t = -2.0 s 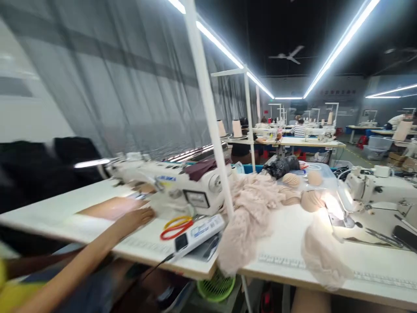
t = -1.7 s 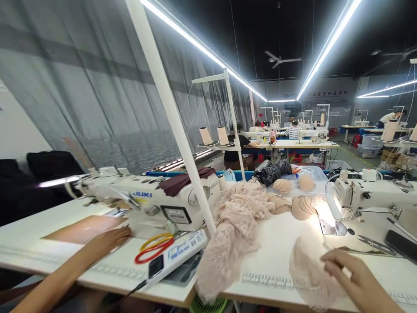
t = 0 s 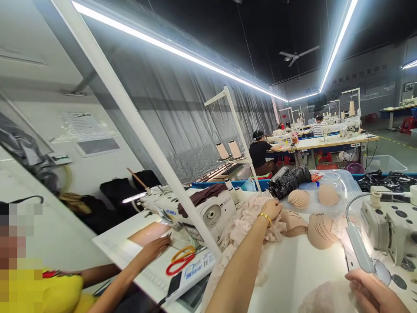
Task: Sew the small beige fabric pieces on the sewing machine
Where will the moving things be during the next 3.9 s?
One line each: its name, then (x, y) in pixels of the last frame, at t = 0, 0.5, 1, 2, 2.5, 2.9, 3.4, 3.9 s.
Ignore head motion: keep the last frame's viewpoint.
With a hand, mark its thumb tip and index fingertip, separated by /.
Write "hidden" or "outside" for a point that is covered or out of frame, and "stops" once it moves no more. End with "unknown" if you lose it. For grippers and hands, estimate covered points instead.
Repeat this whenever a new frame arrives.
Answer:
beige lace fabric piece: (329, 297) (329, 297) (329, 297) (318, 269) (314, 260) (314, 259) (322, 258) (323, 257)
beige foam bra pad: (290, 221) (292, 223) (284, 205) (334, 264) (358, 283) (365, 291) (370, 292) (375, 295)
left hand: (284, 207)/(280, 206) (287, 210)/(283, 207) (288, 201)/(286, 201) (321, 269)/(319, 278) (351, 295)/(345, 296) (359, 293)/(353, 295) (363, 297)/(364, 298) (366, 298)/(366, 298)

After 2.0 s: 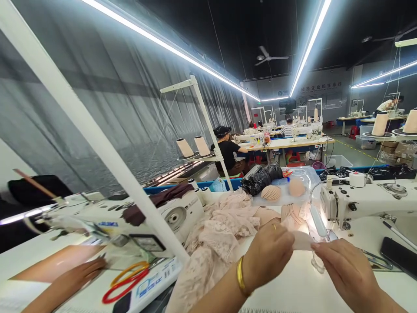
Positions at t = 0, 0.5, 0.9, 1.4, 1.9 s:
beige lace fabric piece: (287, 251) (284, 245) (284, 244) (291, 241) (292, 240)
beige foam bra pad: (300, 241) (318, 255) (323, 259) (326, 259) (329, 260)
left hand: (290, 246)/(288, 254) (313, 265)/(308, 267) (318, 261)/(314, 263) (320, 262)/(321, 262) (322, 262)/(323, 262)
right hand: (327, 256)/(313, 248) (332, 255)/(325, 261) (337, 262)/(333, 270) (342, 265)/(333, 271) (343, 266)/(334, 274)

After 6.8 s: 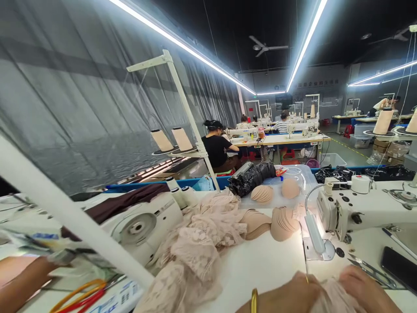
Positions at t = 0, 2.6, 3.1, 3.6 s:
beige lace fabric piece: (331, 297) (327, 276) (331, 272) (333, 264)
left hand: outside (310, 267)/(309, 270) (317, 264)/(317, 268) unknown
right hand: (338, 302)/(328, 292) (351, 282)/(335, 279) (348, 267)/(334, 262) (346, 255)/(337, 250)

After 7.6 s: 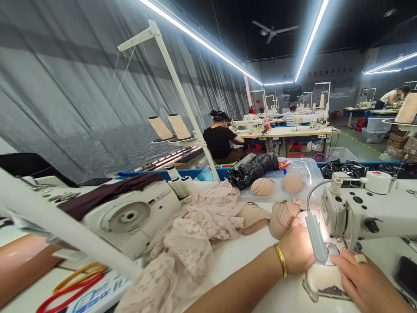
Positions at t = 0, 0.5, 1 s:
beige lace fabric piece: (311, 228) (294, 218) (287, 240)
left hand: (318, 255)/(314, 254) (301, 196)/(301, 199) (306, 285)/(307, 290)

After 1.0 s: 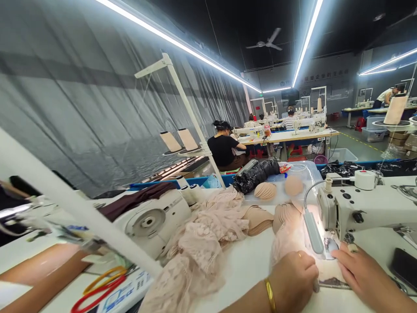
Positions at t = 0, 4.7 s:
beige lace fabric piece: (290, 239) (213, 270)
left hand: (308, 279)/(310, 283) (276, 304)/(283, 295)
right hand: (344, 262)/(336, 263) (360, 304)/(352, 280)

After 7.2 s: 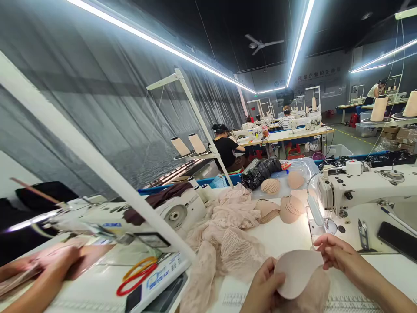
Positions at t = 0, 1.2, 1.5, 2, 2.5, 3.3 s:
beige lace fabric piece: (311, 294) (284, 245) (279, 237) (280, 242) (280, 242) (286, 229)
beige foam bra pad: (298, 270) (293, 232) (318, 243) (322, 243) (324, 243) (322, 227)
right hand: (322, 248)/(314, 249) (320, 249)/(309, 247) (321, 248)/(322, 257) (336, 245)/(325, 249) (335, 246)/(324, 248) (339, 240)/(325, 234)

